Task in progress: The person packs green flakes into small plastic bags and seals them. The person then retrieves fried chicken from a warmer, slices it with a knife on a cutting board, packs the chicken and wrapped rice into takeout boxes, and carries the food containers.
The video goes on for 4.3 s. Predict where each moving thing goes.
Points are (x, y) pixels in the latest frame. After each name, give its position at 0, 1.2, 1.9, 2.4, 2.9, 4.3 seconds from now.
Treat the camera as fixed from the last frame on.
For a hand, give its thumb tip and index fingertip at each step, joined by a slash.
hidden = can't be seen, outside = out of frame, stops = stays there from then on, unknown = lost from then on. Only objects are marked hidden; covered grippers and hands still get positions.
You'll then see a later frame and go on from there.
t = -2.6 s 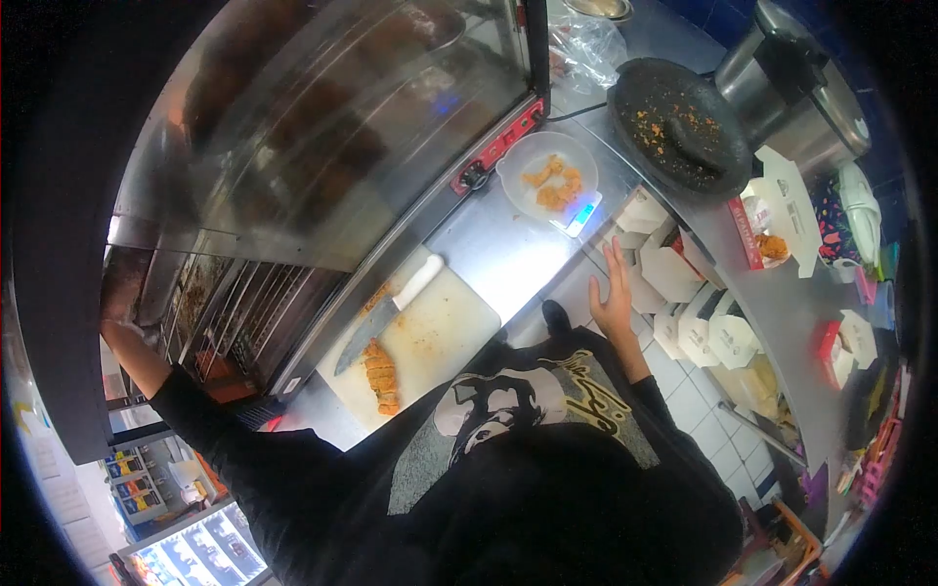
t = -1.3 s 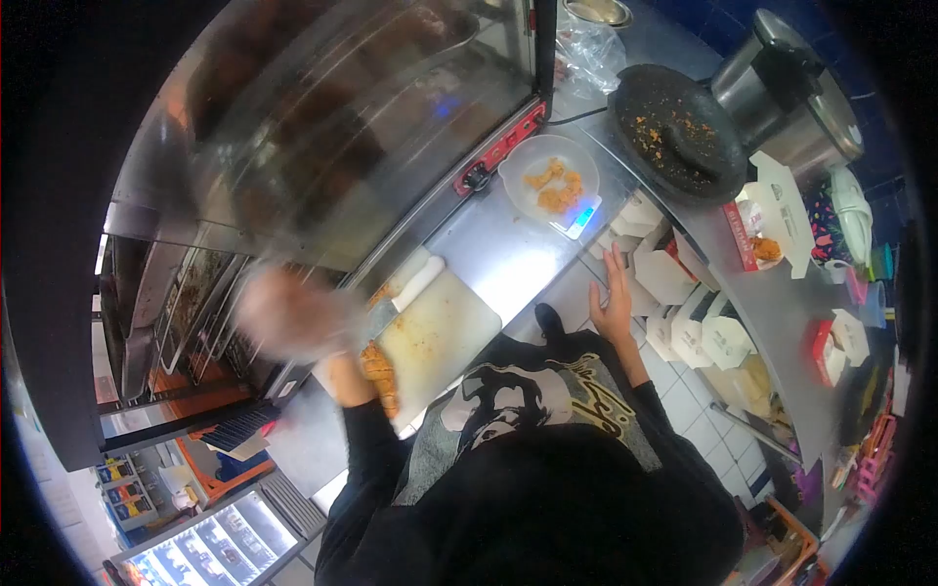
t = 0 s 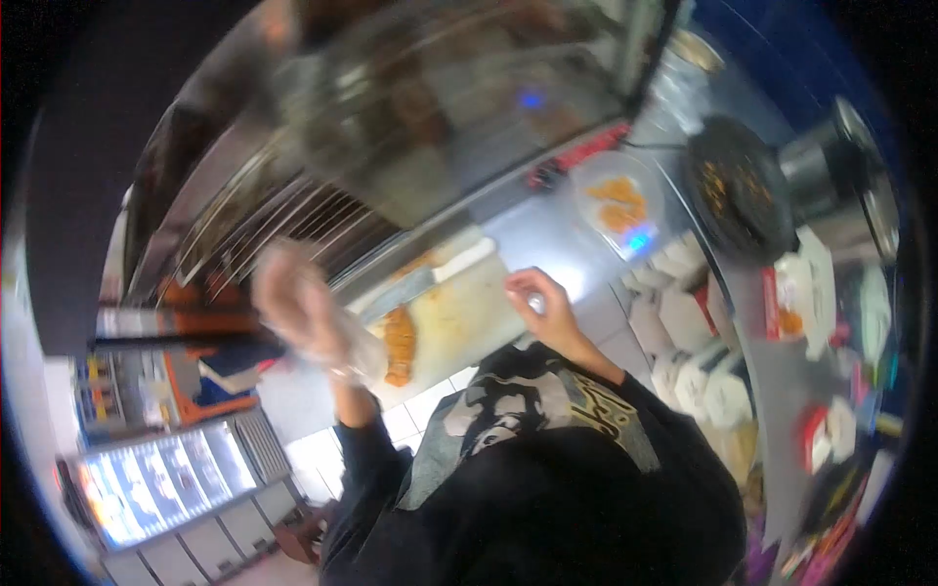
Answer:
sliding glass warmer door: (454, 103) (454, 103) (454, 103) (454, 103) (454, 103) (374, 126)
left hand: (321, 279)/(293, 254) (186, 157)/(175, 147) (617, 204)/(617, 186) (510, 291)/(532, 280) (434, 398)/(453, 357) (335, 361)/(320, 340)
right hand: (510, 294)/(510, 281) (550, 291)/(547, 281) (628, 307)/(628, 296) (546, 290)/(542, 284) (462, 270)/(467, 267) (280, 240)/(245, 205)

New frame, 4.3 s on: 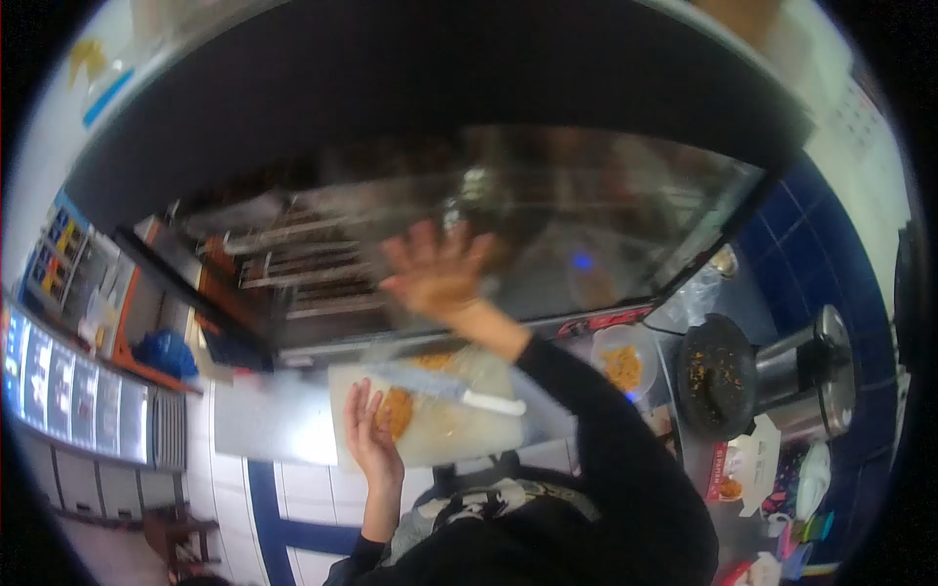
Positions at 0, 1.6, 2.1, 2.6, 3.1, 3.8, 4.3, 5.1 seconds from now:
orange, green and white takeout box: hidden hidden (769, 281) (537, 386) (558, 380) (535, 404) (571, 432) hidden
clear plastic bowl: (623, 362) (623, 362) (623, 362) (621, 362) (619, 388) (633, 363) (633, 363) hidden
red takeout box with chicken and rice: (736, 469) (736, 469) (736, 469) (736, 469) (736, 469) (736, 469) (710, 473) hidden
sliding glass warmer door: (506, 242) (354, 251) (354, 251) (354, 251) (354, 251) (354, 251) hidden hidden
small crispy fried chicken pieces: (621, 366) (621, 366) (621, 366) (619, 365) (600, 398) (543, 413) (560, 445) hidden

